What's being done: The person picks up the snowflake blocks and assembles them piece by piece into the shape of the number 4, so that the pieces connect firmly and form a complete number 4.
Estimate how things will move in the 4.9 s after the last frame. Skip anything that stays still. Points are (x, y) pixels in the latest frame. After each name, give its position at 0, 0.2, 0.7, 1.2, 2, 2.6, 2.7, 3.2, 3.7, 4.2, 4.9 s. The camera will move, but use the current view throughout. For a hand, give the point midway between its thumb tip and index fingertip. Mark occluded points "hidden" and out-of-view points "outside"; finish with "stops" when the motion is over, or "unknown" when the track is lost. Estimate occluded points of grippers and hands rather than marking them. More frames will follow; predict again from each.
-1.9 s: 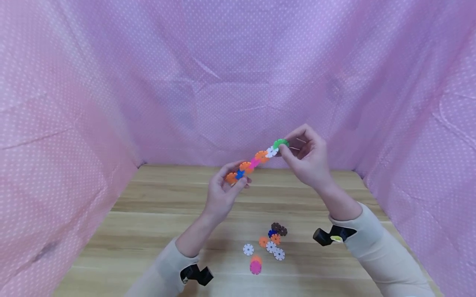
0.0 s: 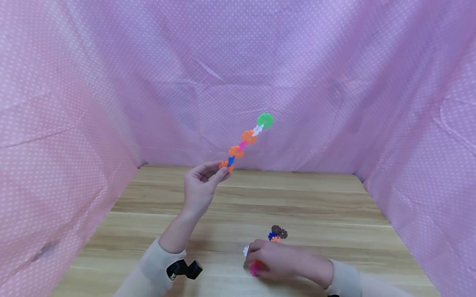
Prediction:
multicolored snowflake block assembly: (243, 146) (244, 147) (247, 147) (255, 149) (267, 157) (268, 161) (268, 162) (258, 156) (257, 154) stops
pink snowflake block: (254, 270) (255, 267) (260, 234) (264, 186) (256, 176) (257, 180) (257, 181) (249, 175) (248, 174) stops
orange snowflake block: (257, 260) (257, 260) (257, 260) (257, 260) (257, 260) (257, 260) (257, 260) (257, 260) (257, 260) (257, 260) (261, 250)
left hand: (224, 168) (224, 169) (228, 171) (234, 172) (244, 177) (245, 182) (245, 182) (235, 177) (233, 175) stops
right hand: (248, 274) (248, 275) (255, 240) (263, 188) (256, 180) (254, 185) (253, 185) (256, 195) (247, 248) (247, 259) (254, 257)

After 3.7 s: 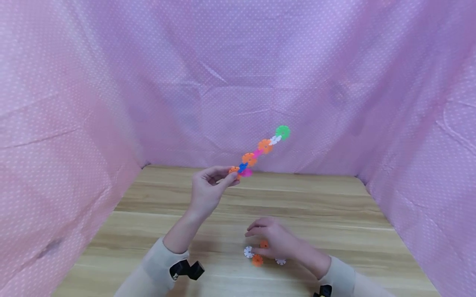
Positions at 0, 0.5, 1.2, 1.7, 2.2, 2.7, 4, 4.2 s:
multicolored snowflake block assembly: (257, 153) (258, 154) (258, 152) (259, 152) (264, 154) (265, 156) (281, 163) (278, 161)
pink snowflake block: (248, 172) (248, 173) (247, 171) (249, 171) (255, 172) (255, 173) (267, 178) (265, 176)
orange snowflake block: (257, 260) (257, 260) (260, 247) (264, 213) (270, 172) (266, 168) (276, 172) (275, 171)
left hand: (233, 174) (234, 174) (235, 172) (235, 172) (241, 173) (241, 173) (255, 176) (253, 175)
right hand: (247, 247) (247, 257) (254, 256) (259, 220) (268, 175) (266, 171) (275, 178) (276, 180)

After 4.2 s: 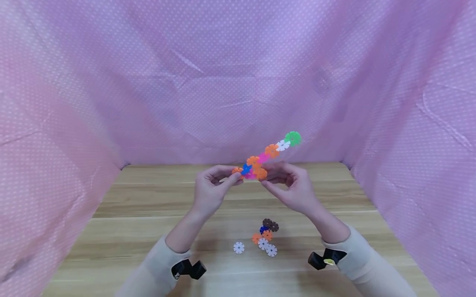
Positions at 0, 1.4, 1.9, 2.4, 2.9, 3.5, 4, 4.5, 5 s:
multicolored snowflake block assembly: (263, 158) (243, 153) (246, 152) (253, 152) (256, 155) (256, 158) (257, 157) (256, 153) (260, 156)
pink snowflake block: (251, 175) (233, 172) (236, 170) (242, 171) (244, 174) (244, 176) (246, 175) (244, 172) (248, 175)
orange snowflake block: (260, 173) (242, 170) (246, 168) (252, 170) (253, 172) (253, 174) (255, 173) (253, 170) (257, 173)
brown snowflake block: (268, 223) (266, 224) (270, 189) (266, 168) (263, 172) (263, 175) (264, 173) (263, 170) (266, 174)
left hand: (238, 174) (219, 173) (222, 171) (227, 171) (230, 173) (230, 175) (232, 174) (230, 172) (233, 175)
right hand: (262, 178) (265, 228) (271, 191) (271, 171) (267, 175) (266, 179) (266, 179) (266, 172) (269, 177)

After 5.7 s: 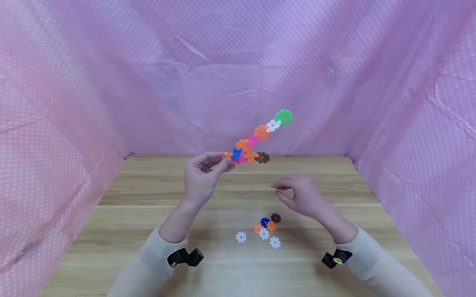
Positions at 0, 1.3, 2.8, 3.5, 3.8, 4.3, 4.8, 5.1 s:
orange snowflake block: (271, 226) (271, 219) (279, 159) (277, 160) (278, 157) (274, 156) stops
right hand: (273, 192) (269, 222) (283, 159) (279, 159) (278, 164) (275, 202) (273, 237) (268, 248)

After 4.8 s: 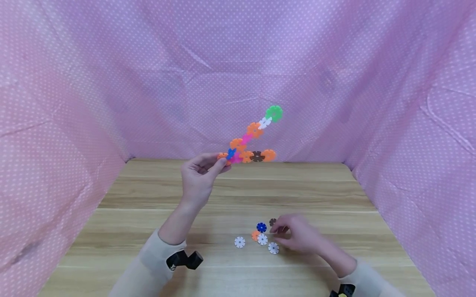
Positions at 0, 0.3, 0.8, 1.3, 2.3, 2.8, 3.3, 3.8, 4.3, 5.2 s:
multicolored snowflake block assembly: (246, 139) (248, 140) (247, 140) (249, 140) (250, 141) (250, 141) (251, 142) (253, 144) (251, 145) (252, 149)
brown snowflake block: (257, 156) (258, 156) (258, 157) (259, 158) (259, 158) (260, 159) (260, 160) (262, 161) stops
white snowflake block: (273, 247) (273, 247) (271, 242) (277, 229) (293, 174) (291, 166) (287, 163) (283, 161) stops
right hand: (272, 240) (266, 251) (265, 247) (272, 231) (294, 176) (293, 169) (290, 166) (287, 166) stops

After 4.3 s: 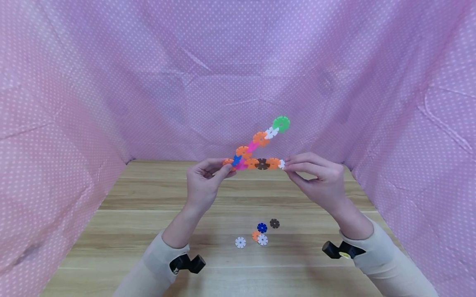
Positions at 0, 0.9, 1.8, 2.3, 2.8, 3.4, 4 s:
multicolored snowflake block assembly: (251, 147) (253, 150) (255, 148) (249, 157) (250, 163) (246, 162) (249, 165)
pink snowflake block: (242, 166) (243, 168) (244, 168) (242, 175) (241, 179) (236, 178) (239, 180)
orange snowflake block: (251, 164) (252, 166) (255, 166) (252, 171) (252, 177) (246, 175) (249, 177)
brown snowflake block: (262, 164) (263, 165) (266, 167) (263, 173) (262, 179) (257, 179) (260, 181)
orange snowflake block: (273, 163) (274, 165) (276, 165) (274, 171) (273, 179) (268, 179) (272, 181)
white snowflake block: (282, 164) (283, 165) (285, 167) (283, 172) (282, 181) (277, 184) (281, 184)
left hand: (227, 166) (230, 167) (236, 166) (254, 174) (253, 178) (249, 177) (252, 180)
right hand: (285, 170) (287, 171) (288, 169) (287, 177) (285, 186) (280, 191) (284, 189)

